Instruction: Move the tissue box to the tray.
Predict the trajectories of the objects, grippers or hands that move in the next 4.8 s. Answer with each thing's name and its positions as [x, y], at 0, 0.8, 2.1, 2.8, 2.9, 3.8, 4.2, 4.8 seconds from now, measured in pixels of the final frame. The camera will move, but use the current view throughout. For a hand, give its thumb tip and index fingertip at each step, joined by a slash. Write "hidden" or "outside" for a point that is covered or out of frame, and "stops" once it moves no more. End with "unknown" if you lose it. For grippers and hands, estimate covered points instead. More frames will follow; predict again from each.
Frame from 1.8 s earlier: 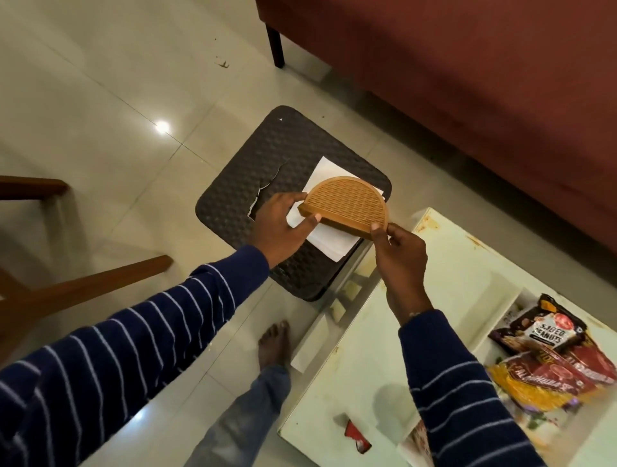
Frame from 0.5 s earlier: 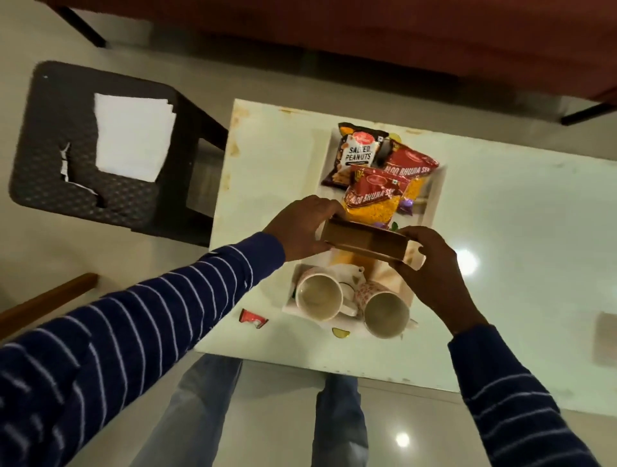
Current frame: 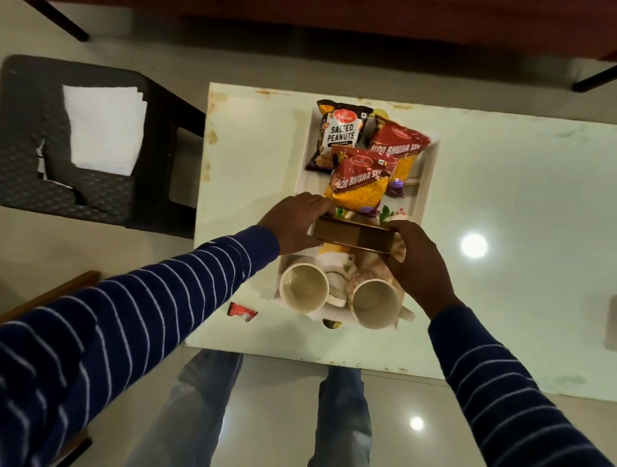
brown semicircular tissue holder: [355, 234] [338, 230] [338, 230] [338, 230] [338, 230] [338, 230] [357, 243] [352, 237]
stack of white tissues: [104, 128] [104, 128] [137, 142] [256, 184] [277, 193] [359, 241] [358, 235] [352, 234]
left hand: [323, 245]/[331, 212] [80, 142]/[65, 133] [106, 143]/[122, 126] [228, 168]/[216, 161] [242, 181]/[229, 174] [321, 209]/[335, 223] [326, 215]/[333, 222] [289, 212]/[281, 204]
right hand: [381, 257]/[386, 227] [193, 148]/[210, 131] [151, 142]/[155, 133] [291, 184]/[279, 171] [315, 196]/[299, 183] [389, 263]/[391, 244] [391, 247]/[387, 232] [433, 253]/[433, 241]

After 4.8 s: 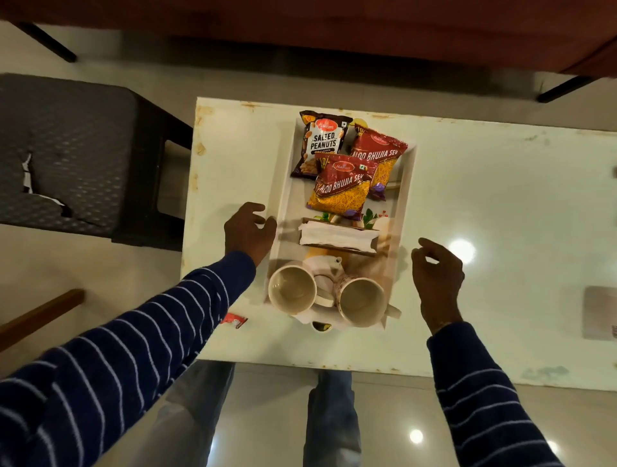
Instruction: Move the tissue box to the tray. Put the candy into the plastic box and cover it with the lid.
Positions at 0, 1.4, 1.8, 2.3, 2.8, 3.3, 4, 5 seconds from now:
brown semicircular tissue holder: [337, 240] [339, 235] [345, 235] [414, 244] [430, 250] [433, 251] [425, 245] [434, 246]
stack of white tissues: [337, 237] [337, 238] [347, 230] [426, 236] [443, 246] [445, 248] [440, 242] [449, 243]
white serving tray with mugs and snacks: [341, 221] [341, 221] [362, 214] [434, 240] [446, 249] [449, 250] [441, 244] [448, 246]
left hand: [276, 217]/[268, 210] [311, 321]/[316, 314] [278, 282]/[290, 275] [330, 225]/[346, 222] [350, 225]/[368, 220] [356, 226]/[366, 216] [347, 223]/[347, 207] [358, 224]/[361, 208]
right hand: [414, 251]/[414, 240] [355, 115]/[352, 121] [439, 147]/[429, 150] [542, 242]/[538, 237] [551, 261]/[544, 256] [558, 260]/[542, 253] [553, 250]/[537, 243] [562, 252]/[549, 246]

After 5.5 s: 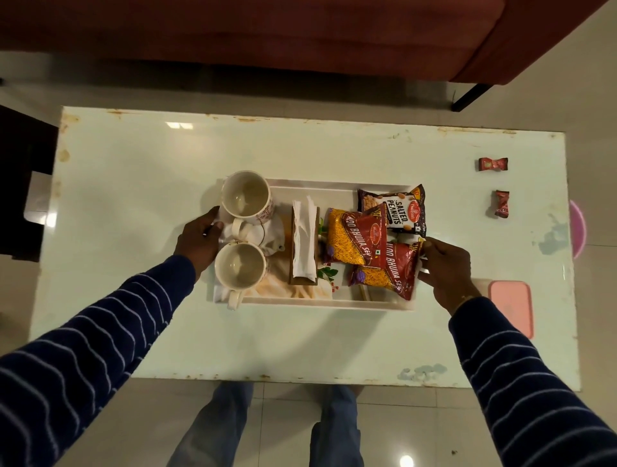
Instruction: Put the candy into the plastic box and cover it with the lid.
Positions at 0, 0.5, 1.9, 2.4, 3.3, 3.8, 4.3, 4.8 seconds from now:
pink plastic lid: [512, 306] [512, 306] [512, 306] [513, 309] [520, 323] [544, 326] [526, 308] [521, 307]
clear plastic box: [488, 297] [488, 297] [488, 297] [491, 310] [491, 319] [470, 294] [464, 286] [462, 281]
left hand: [218, 223]/[220, 206] [200, 234]/[211, 241] [496, 356]/[482, 277] [505, 346]/[493, 282] [500, 353]/[497, 288] [476, 328]/[462, 266] [468, 319]/[448, 258] [516, 292]/[474, 227]
right hand: [426, 245]/[418, 240] [437, 251]/[437, 239] [483, 314]/[533, 284] [485, 316]/[526, 286] [523, 314]/[518, 286] [574, 331]/[558, 306] [553, 308]/[543, 289] [546, 251]/[554, 236]

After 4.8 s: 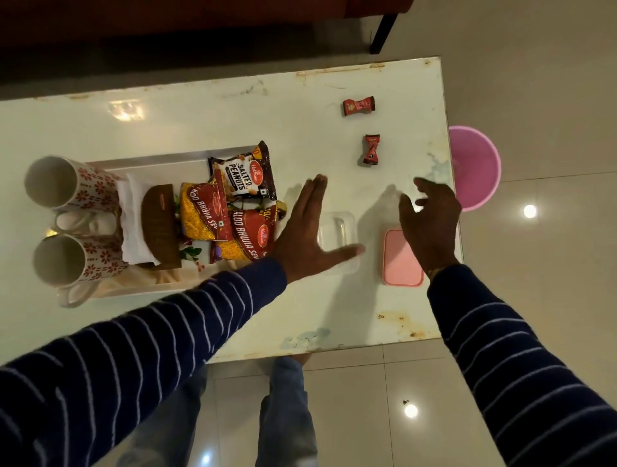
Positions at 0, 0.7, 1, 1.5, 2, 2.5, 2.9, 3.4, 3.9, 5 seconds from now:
red wrapped candy: [359, 106] [357, 126] [326, 189] [320, 244] [333, 231] stops
red wrapped candy: [371, 149] [374, 154] [378, 193] [337, 248] stops
red wrapped candy: hidden hidden hidden hidden hidden outside outside outside outside [309, 269]
left hand: [360, 245]/[321, 180] [349, 135]/[351, 126] [321, 212]/[324, 201] [323, 274]/[325, 247] [324, 285]/[317, 232] [126, 294]/[105, 267] outside outside outside [297, 258]/[299, 249]
right hand: [405, 194]/[417, 176] [381, 162]/[373, 160] [372, 211]/[372, 199] [339, 255]/[340, 240] [351, 258]/[360, 236] [235, 256]/[243, 227] [66, 280]/[60, 255] outside outside [338, 275]/[350, 269]

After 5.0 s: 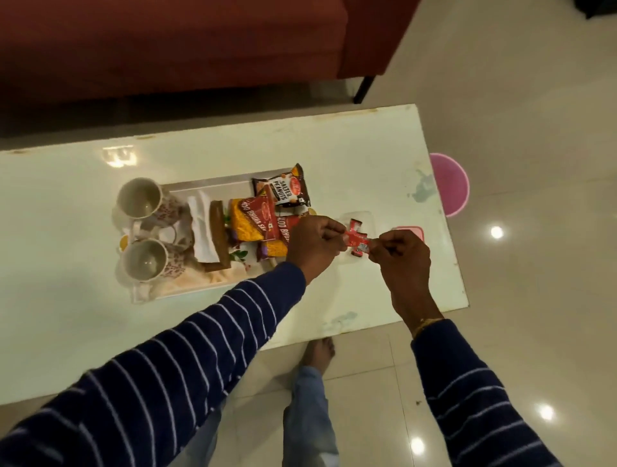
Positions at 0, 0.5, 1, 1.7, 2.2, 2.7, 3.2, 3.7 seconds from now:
pink plastic lid: [409, 236] [409, 236] [409, 236] [413, 238] [367, 237] [357, 236] [358, 233] [353, 222]
left hand: [342, 238]/[342, 232] [360, 224]/[362, 221] [363, 275]/[342, 211] [362, 265]/[346, 212] [365, 265]/[339, 208] [363, 270]/[342, 211] [347, 216]/[348, 211] [345, 211]/[340, 196]
right hand: [373, 248]/[383, 240] [365, 247]/[365, 244] [397, 261]/[417, 246] [410, 245]/[417, 228] [373, 233]/[388, 215] [366, 232]/[385, 220] [366, 232]/[382, 218] [353, 220]/[377, 205]

